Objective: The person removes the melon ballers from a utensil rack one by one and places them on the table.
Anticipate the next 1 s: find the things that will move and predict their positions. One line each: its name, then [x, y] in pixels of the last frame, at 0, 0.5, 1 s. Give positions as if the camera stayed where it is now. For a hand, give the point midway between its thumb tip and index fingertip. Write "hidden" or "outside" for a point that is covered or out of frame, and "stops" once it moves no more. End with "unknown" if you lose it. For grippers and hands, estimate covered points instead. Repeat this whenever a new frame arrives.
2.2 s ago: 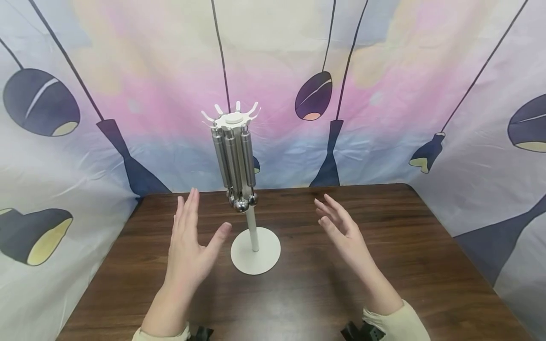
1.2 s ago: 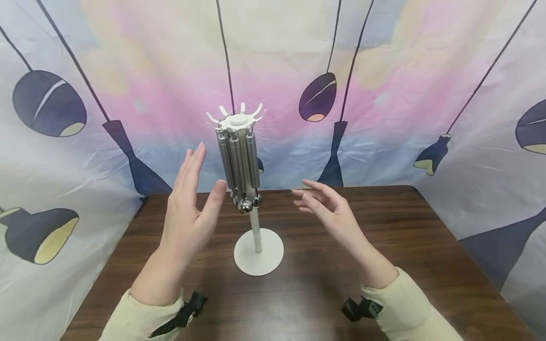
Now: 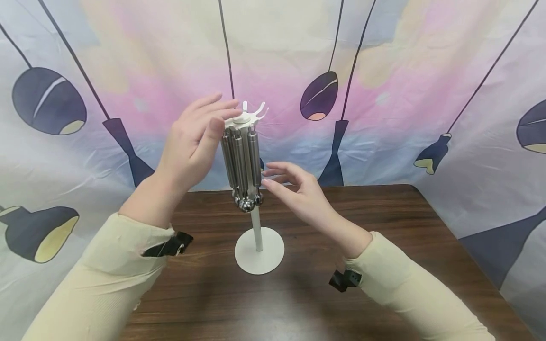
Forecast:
left hand: [223, 115] [229, 108] [237, 105]

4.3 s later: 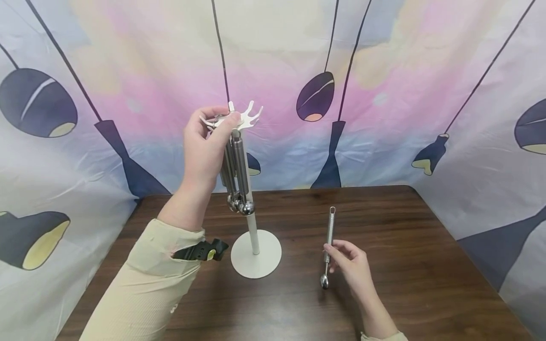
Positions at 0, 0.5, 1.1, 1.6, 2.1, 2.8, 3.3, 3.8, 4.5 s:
steel melon baller with oval scoop: [328, 246] [310, 255] [301, 261] [300, 262] stops
left hand: [225, 113] [225, 113] [225, 114] [226, 113] [225, 113] [225, 114] [225, 114] [223, 113] [207, 116]
right hand: [320, 247] [301, 252] [291, 258] [292, 258] [292, 258] [292, 257] [292, 255] [292, 254] [288, 232]

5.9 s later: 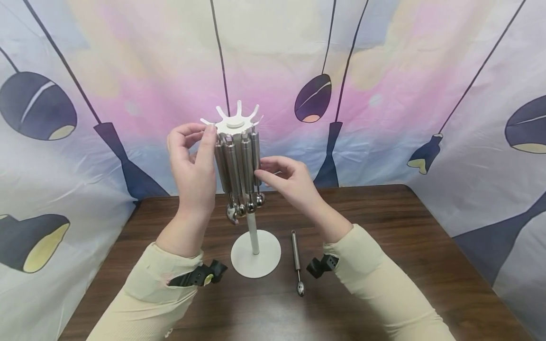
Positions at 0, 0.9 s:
steel melon baller with round scoop: [257, 167] [267, 158]
left hand: [202, 126] [212, 108]

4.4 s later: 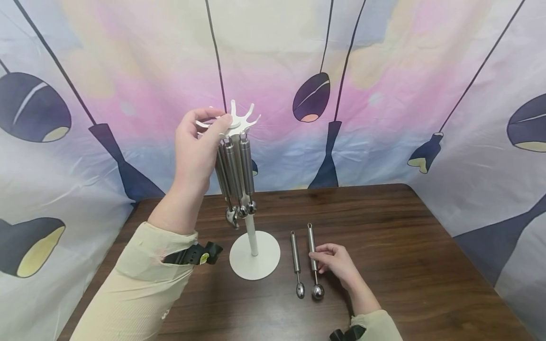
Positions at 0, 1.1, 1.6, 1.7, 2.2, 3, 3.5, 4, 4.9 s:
right hand: [306, 254] [301, 258] [301, 257] [300, 257] [301, 252] [296, 227] [290, 214] [284, 204] [269, 179]

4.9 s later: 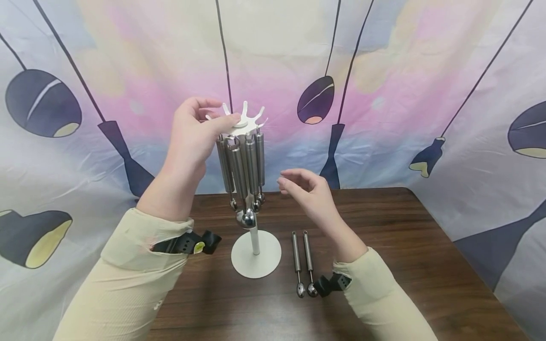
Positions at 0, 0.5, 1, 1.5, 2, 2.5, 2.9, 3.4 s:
steel melon baller with narrow oval scoop: [260, 166] [260, 166] [259, 166] [262, 167] [275, 163] [289, 179] [302, 200] [318, 220]
right hand: [274, 178] [263, 170] [252, 173] [256, 174] [269, 174] [284, 189] [295, 207] [310, 228]

